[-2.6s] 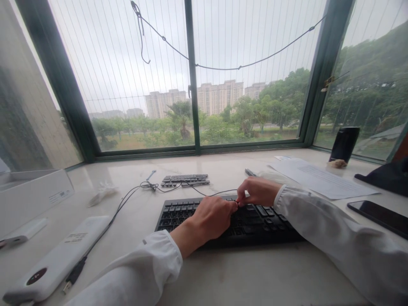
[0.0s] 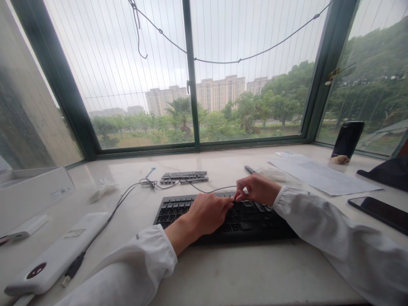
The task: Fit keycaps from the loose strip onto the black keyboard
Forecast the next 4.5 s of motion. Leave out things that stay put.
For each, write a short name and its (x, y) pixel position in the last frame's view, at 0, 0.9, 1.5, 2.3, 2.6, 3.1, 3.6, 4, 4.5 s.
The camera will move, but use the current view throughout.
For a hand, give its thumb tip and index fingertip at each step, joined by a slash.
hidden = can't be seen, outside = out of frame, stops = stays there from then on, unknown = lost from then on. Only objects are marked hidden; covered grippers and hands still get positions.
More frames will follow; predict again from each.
left hand: (231, 204)/(232, 202) (226, 206)/(232, 206) (232, 206)/(230, 208) (226, 200)/(219, 207) (224, 200)/(218, 207) (223, 198)/(217, 205) (221, 197)/(213, 205) (222, 196)/(212, 204) (219, 194)/(211, 200)
right hand: (237, 200)/(245, 198) (239, 198)/(250, 196) (238, 201)/(252, 201) (236, 200)/(250, 202) (236, 201)/(250, 203) (236, 199)/(250, 201) (237, 194)/(247, 199) (238, 191)/(244, 198) (238, 185)/(242, 189)

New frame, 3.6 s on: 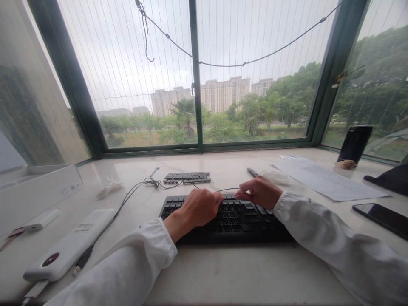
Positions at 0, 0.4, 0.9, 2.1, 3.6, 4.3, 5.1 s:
small black keycap: hidden hidden hidden hidden (244, 186) (241, 202) (241, 204)
left hand: (223, 198)/(215, 206) (223, 197)/(214, 205) (221, 195)/(213, 201) (209, 193)/(200, 197) (218, 194)/(206, 203) (223, 200)/(210, 208) (223, 201)/(209, 210)
right hand: (239, 196)/(248, 201) (240, 193)/(245, 200) (240, 187)/(244, 191) (211, 174)/(211, 171) (245, 189)/(244, 185) (245, 204)/(240, 202) (245, 208)/(240, 203)

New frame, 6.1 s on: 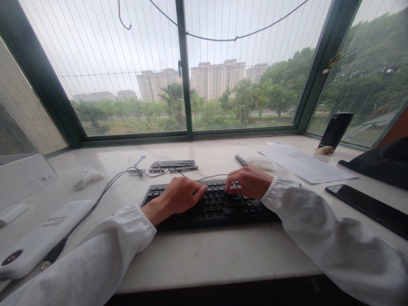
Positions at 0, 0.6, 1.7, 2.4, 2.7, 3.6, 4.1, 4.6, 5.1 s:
left hand: (207, 188)/(194, 198) (207, 188)/(194, 199) (217, 199)/(222, 192) (217, 202)/(224, 195) stops

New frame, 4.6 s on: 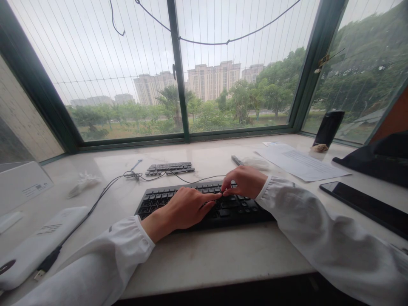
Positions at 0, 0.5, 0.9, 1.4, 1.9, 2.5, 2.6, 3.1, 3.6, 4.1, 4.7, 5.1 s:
left hand: (212, 204)/(219, 194) (213, 204)/(219, 193) (213, 203)/(220, 192) (213, 203)/(219, 191) (213, 204)/(220, 192) (214, 204)/(220, 191) (213, 203)/(219, 191) (214, 204)/(220, 193) (213, 203)/(219, 192) (213, 203)/(219, 194) (219, 200)/(216, 202) (214, 192)/(214, 192)
right hand: (225, 193)/(223, 193) (225, 193)/(223, 192) (225, 194)/(223, 192) (225, 192)/(224, 192) (225, 193)/(223, 192) (225, 193)/(224, 192) (226, 193)/(223, 192) (225, 191)/(224, 191) (225, 193)/(224, 192) (226, 192)/(224, 192) (231, 195)/(228, 199) (231, 179)/(227, 183)

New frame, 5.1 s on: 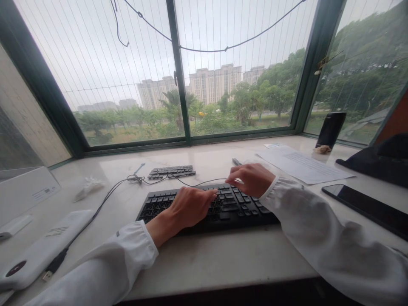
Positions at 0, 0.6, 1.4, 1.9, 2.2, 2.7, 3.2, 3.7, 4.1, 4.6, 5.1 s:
small black keycap: hidden hidden hidden hidden (193, 167) (202, 174) (216, 184) (214, 194) stops
left hand: (214, 195)/(214, 195) (197, 182)/(191, 190) (177, 175)/(175, 181) (179, 175)/(176, 181) (180, 176)/(177, 181) (179, 177)/(177, 182) (190, 182)/(187, 188) (192, 185)/(189, 190) (193, 185)/(189, 190) (194, 185)/(189, 191) (196, 186)/(191, 191)
right hand: (231, 182)/(228, 186) (233, 178)/(230, 180) (206, 167)/(207, 168) (187, 164)/(194, 165) (189, 167)/(196, 165) (196, 158)/(200, 158) (214, 184)/(216, 185) (214, 196)/(215, 196) stops

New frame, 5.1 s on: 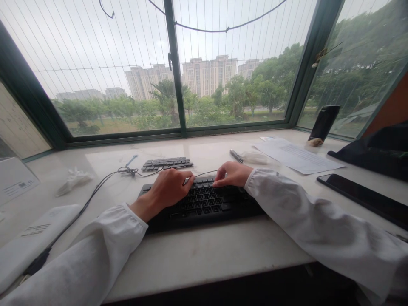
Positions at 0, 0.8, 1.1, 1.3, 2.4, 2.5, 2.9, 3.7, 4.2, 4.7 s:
left hand: (196, 178)/(190, 183) (211, 194)/(214, 192) (211, 194)/(210, 198) (212, 196)/(212, 199) (213, 195)/(208, 200) (213, 195)/(208, 199) (213, 196)/(206, 199) (191, 170)/(187, 176) (178, 165)/(174, 170) (174, 158)/(169, 161)
right hand: (213, 187)/(217, 185) (216, 188)/(218, 184) (216, 188)/(218, 185) (217, 189)/(218, 186) (215, 188)/(217, 185) (215, 188)/(217, 185) (216, 189)/(219, 186) (230, 150)/(234, 153) (214, 186)/(216, 183) (220, 169)/(219, 169)

